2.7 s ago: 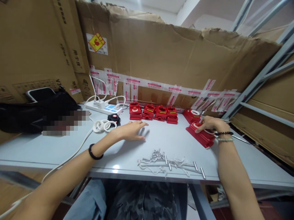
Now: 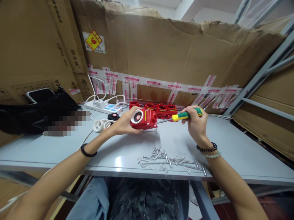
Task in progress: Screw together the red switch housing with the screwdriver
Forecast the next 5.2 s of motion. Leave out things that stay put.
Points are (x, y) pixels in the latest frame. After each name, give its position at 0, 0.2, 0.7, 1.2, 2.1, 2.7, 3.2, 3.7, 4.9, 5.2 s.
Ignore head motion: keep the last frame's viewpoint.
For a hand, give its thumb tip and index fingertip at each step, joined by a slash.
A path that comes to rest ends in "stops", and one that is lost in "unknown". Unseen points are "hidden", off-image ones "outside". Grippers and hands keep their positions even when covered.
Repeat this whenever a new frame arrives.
red switch housing with white ring: (144, 119) (143, 119) (142, 118) (143, 117) (148, 121) (146, 121) (139, 112) (140, 114) (154, 133) (154, 133)
green and yellow screwdriver: (179, 117) (176, 117) (174, 118) (176, 115) (170, 126) (170, 125) (152, 128) (191, 145) (174, 118) (171, 119)
left hand: (142, 129)/(143, 112) (141, 129)/(143, 113) (140, 127)/(142, 111) (140, 128)/(143, 111) (145, 130)/(148, 113) (143, 130)/(147, 114) (138, 122)/(138, 106) (138, 123)/(139, 107) (156, 143)/(160, 125) (156, 142)/(158, 126)
right hand: (187, 107)/(187, 111) (182, 109)/(182, 112) (179, 115)/(180, 112) (181, 113)/(186, 107) (161, 125)/(162, 130) (162, 128)/(161, 128) (153, 133)/(151, 131) (189, 147)/(188, 149) (177, 94)/(179, 106) (171, 97)/(173, 108)

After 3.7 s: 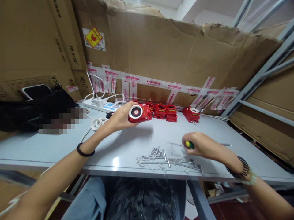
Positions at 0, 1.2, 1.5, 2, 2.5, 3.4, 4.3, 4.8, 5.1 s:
red switch housing with white ring: (140, 113) (153, 133) stops
green and yellow screwdriver: (190, 145) (174, 119) (171, 119) (167, 119) (171, 120) stops
left hand: (138, 122)/(139, 106) (156, 143)/(160, 125) (156, 142)/(158, 126) (156, 142)/(158, 126) (155, 142)/(158, 125) (155, 142)/(158, 125) (159, 138)/(156, 128) stops
right hand: (188, 148)/(187, 149) (178, 95)/(180, 106) (172, 97)/(174, 108) (163, 104)/(169, 111) (169, 113)/(172, 109) (169, 112)/(171, 109) (170, 112)/(171, 107) (169, 112)/(168, 107) (169, 110)/(172, 107)

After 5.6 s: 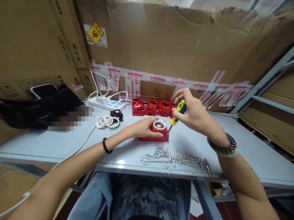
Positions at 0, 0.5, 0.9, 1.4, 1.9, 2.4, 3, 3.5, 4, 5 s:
green and yellow screwdriver: (175, 118) (176, 118) (173, 117) (176, 118) (175, 118) (177, 118) (176, 118) (180, 117) (171, 126) (181, 112)
left hand: (163, 136)/(161, 126) (163, 136)/(161, 126) (163, 136)/(161, 126) (163, 136)/(161, 126) (163, 136)/(160, 126) (163, 136)/(160, 126) (163, 136)/(161, 126) (163, 136)/(161, 126) (163, 146)/(163, 137) (151, 137)/(162, 123)
right hand: (174, 110)/(175, 100) (172, 108)/(178, 99) (171, 107)/(174, 101) (175, 106)/(178, 105) (175, 112)/(176, 103) (175, 114)/(178, 102) (175, 111)/(177, 99) (179, 108)/(182, 94) (168, 119)/(169, 105) (181, 96)/(185, 83)

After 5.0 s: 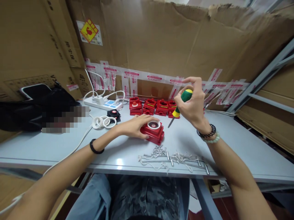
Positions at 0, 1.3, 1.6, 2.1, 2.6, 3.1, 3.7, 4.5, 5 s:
green and yellow screwdriver: (178, 111) (170, 113) stops
left hand: (149, 137)/(160, 122) (146, 137)/(161, 122) (147, 137)/(161, 122) (146, 137)/(160, 122) (146, 137)/(160, 122) (156, 135)/(159, 123) (159, 137)/(159, 123) stops
right hand: (178, 95)/(182, 81) (170, 105)/(171, 100) (169, 101)/(172, 98) (169, 103)/(170, 99) (168, 103)/(172, 102) (168, 99)/(172, 102) (167, 101)/(172, 99) (171, 105)/(173, 96) (170, 104)/(175, 95)

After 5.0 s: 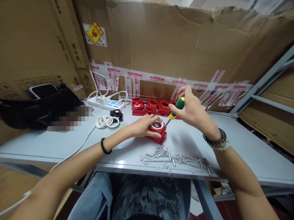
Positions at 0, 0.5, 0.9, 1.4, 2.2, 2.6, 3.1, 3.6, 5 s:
green and yellow screwdriver: (174, 113) (173, 112) (173, 111) (173, 112) (173, 112) (174, 110) (177, 123) (169, 121) (165, 139)
right hand: (173, 105)/(178, 96) (172, 108)/(175, 96) (171, 100)/(176, 97) (174, 104)/(174, 92) (172, 107)/(176, 95) (173, 101)/(176, 92) (167, 128)/(169, 126) (167, 128)/(171, 125) (165, 147)/(169, 142)

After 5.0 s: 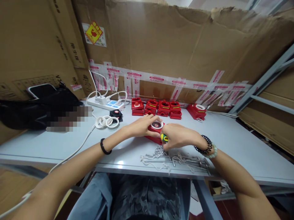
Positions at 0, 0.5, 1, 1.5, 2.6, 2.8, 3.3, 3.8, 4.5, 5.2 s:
green and yellow screwdriver: (165, 139) (171, 124) (176, 112) (169, 115) (169, 114) (169, 114) (170, 114) (170, 116) (168, 116) (168, 117)
left hand: (160, 137)/(162, 124) (160, 131)/(159, 119) (156, 128)/(155, 111) (154, 134)/(157, 110) (155, 137)/(158, 114) stops
right hand: (164, 147)/(169, 142) (163, 128)/(169, 130) (174, 97)/(176, 92) (164, 105)/(171, 99) (165, 103)/(173, 99) (165, 103)/(173, 99) (165, 102)/(174, 98) (166, 104)/(174, 102) (163, 103)/(169, 105) (167, 108)/(168, 104)

